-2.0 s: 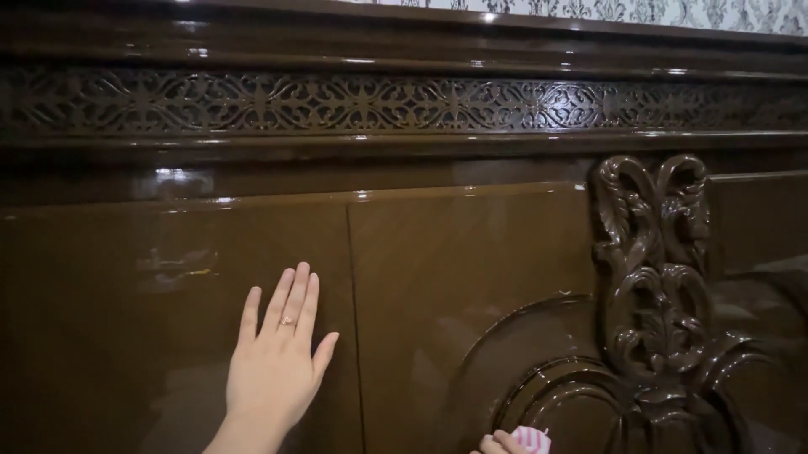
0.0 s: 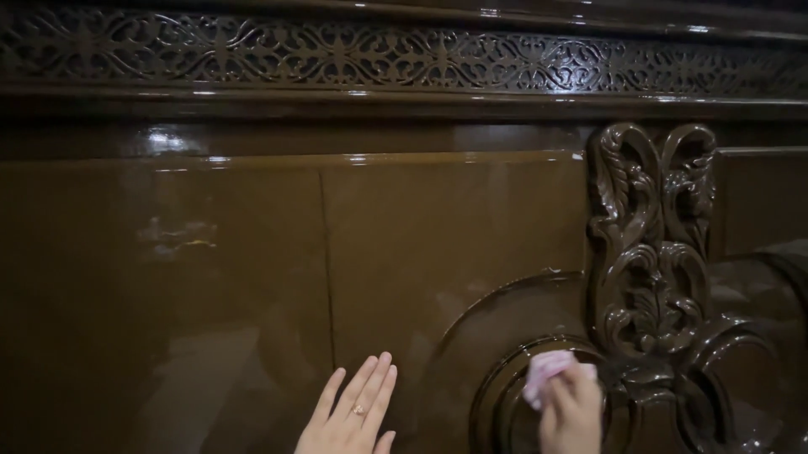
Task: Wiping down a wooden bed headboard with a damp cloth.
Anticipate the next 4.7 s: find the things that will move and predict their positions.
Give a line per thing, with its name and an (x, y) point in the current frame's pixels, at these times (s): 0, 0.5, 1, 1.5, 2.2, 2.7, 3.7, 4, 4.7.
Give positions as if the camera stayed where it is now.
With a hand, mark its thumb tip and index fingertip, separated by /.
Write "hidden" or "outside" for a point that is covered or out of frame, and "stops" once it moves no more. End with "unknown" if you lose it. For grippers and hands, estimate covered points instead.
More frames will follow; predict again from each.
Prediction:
pink and white striped cloth: (552, 376) (565, 378) (577, 380) (590, 375) (500, 447) outside outside outside (512, 390)
left hand: (392, 433)/(388, 371) (397, 439)/(393, 375) (394, 436)/(388, 371) (396, 439)/(390, 373) (399, 441)/(390, 377) (402, 435)/(390, 370) outside/(392, 378) outside/(389, 380) outside/(388, 388)

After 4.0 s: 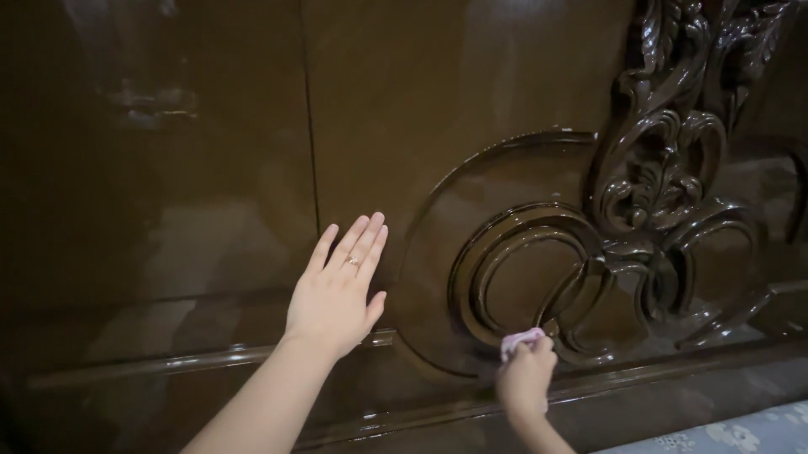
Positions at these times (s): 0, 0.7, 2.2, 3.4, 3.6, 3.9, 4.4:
pink and white striped cloth: (521, 346) (510, 251) (412, 306) (273, 321) (314, 312) (327, 300) (218, 309)
left hand: (383, 294)/(383, 223) (373, 306)/(382, 232) (269, 304)/(275, 230) (95, 389)/(104, 307) (105, 386)/(114, 307) (109, 386)/(113, 307) (78, 405)/(67, 331)
right hand: (512, 365)/(512, 353) (496, 263)/(500, 256) (395, 336)/(395, 309) (256, 364)/(250, 335) (294, 354)/(292, 319) (304, 338)/(309, 302) (183, 360)/(196, 316)

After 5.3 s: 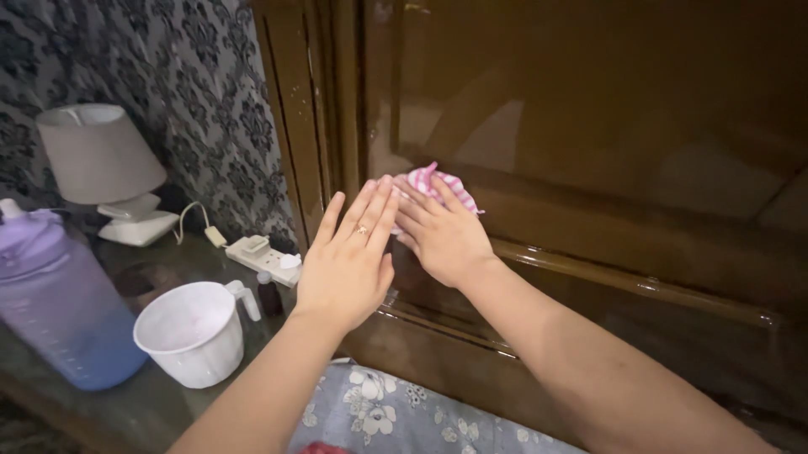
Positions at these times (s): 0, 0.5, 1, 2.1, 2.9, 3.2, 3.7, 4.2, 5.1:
pink and white striped cloth: (432, 198) (555, 235) (665, 251) (385, 68) (399, 280) (409, 304) (455, 329) (565, 360) (792, 433)
left hand: (386, 257)/(391, 190) (386, 253)/(392, 181) (382, 244)/(383, 167) (339, 229)/(324, 157) (356, 272)/(342, 213) (374, 297)/(366, 236) (423, 335)/(425, 279) (505, 361)/(518, 299) (630, 402)/(658, 342)
right hand: (402, 237)/(396, 197) (531, 266)/(522, 233) (660, 289)/(628, 255) (359, 114)/(360, 69) (392, 302)/(379, 272) (401, 331)/(384, 297) (451, 353)/(435, 324) (540, 387)/(542, 359) outside/(757, 424)

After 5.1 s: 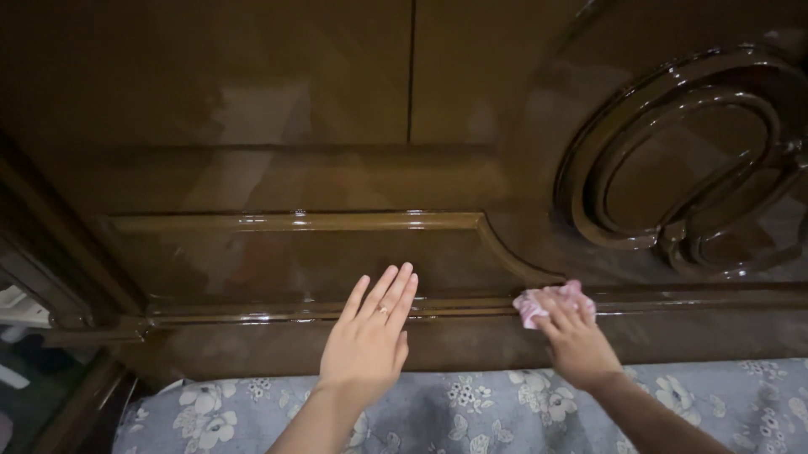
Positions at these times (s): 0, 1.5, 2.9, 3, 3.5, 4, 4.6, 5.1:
pink and white striped cloth: (554, 305) (463, 314) (160, 325) (153, 328) (12, 330) (79, 323) (38, 336) (50, 322)
left hand: (402, 333)/(411, 275) (338, 366)/(326, 306) (122, 428)/(68, 386) (120, 425)/(66, 379) (35, 427)/outside (5, 448)/outside (4, 424)/outside outside
right hand: (553, 343)/(533, 306) (456, 342)/(448, 312) (149, 348)/(142, 326) (149, 349)/(137, 330) (21, 372)/outside (77, 356)/(70, 330) (38, 371)/(27, 359) (92, 343)/(45, 323)

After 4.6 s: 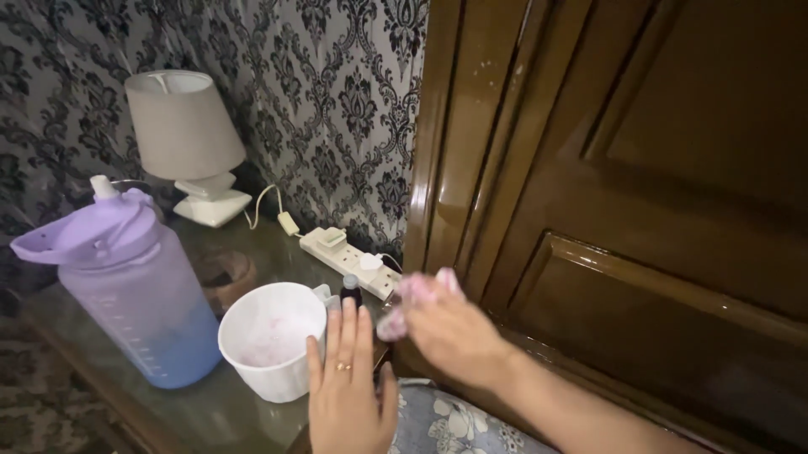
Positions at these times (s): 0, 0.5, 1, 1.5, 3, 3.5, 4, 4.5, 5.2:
pink and white striped cloth: (418, 300) (415, 289) (439, 95) (433, 168) hidden hidden hidden hidden hidden
left hand: (384, 370)/(357, 312) (392, 353)/(369, 289) (389, 311)/(372, 236) (380, 315)/(362, 235) unknown
right hand: (412, 332)/(404, 316) (439, 322)/(413, 288) (442, 142)/(418, 89) (452, 210)/(440, 158) unknown

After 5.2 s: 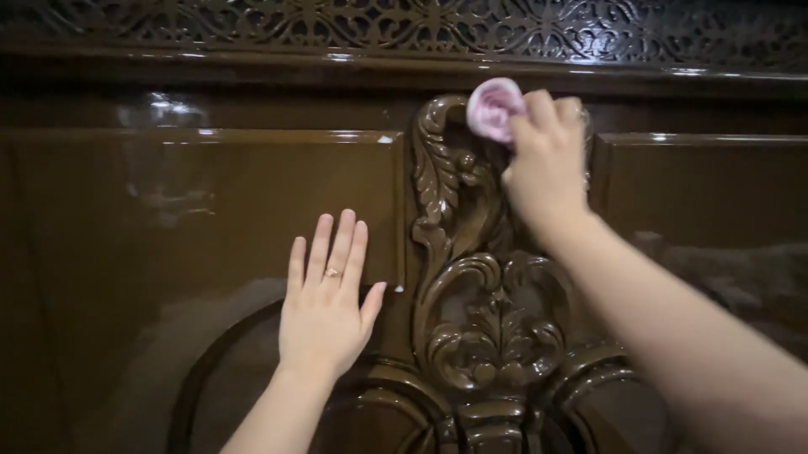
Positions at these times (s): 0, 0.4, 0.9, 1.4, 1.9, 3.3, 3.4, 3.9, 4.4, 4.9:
pink and white striped cloth: (497, 110) (499, 145) (539, 133) (535, 124) (524, 163) (533, 168) (527, 157) (524, 189) (527, 210) (535, 218)
right hand: (521, 150)/(508, 127) (518, 183)/(512, 167) (557, 164)/(549, 150) (540, 155)/(546, 141) (555, 183)/(533, 171) (555, 194)/(544, 166) (550, 187)/(539, 164) (547, 214)/(536, 200) (525, 246)/(527, 226) (541, 246)/(545, 234)

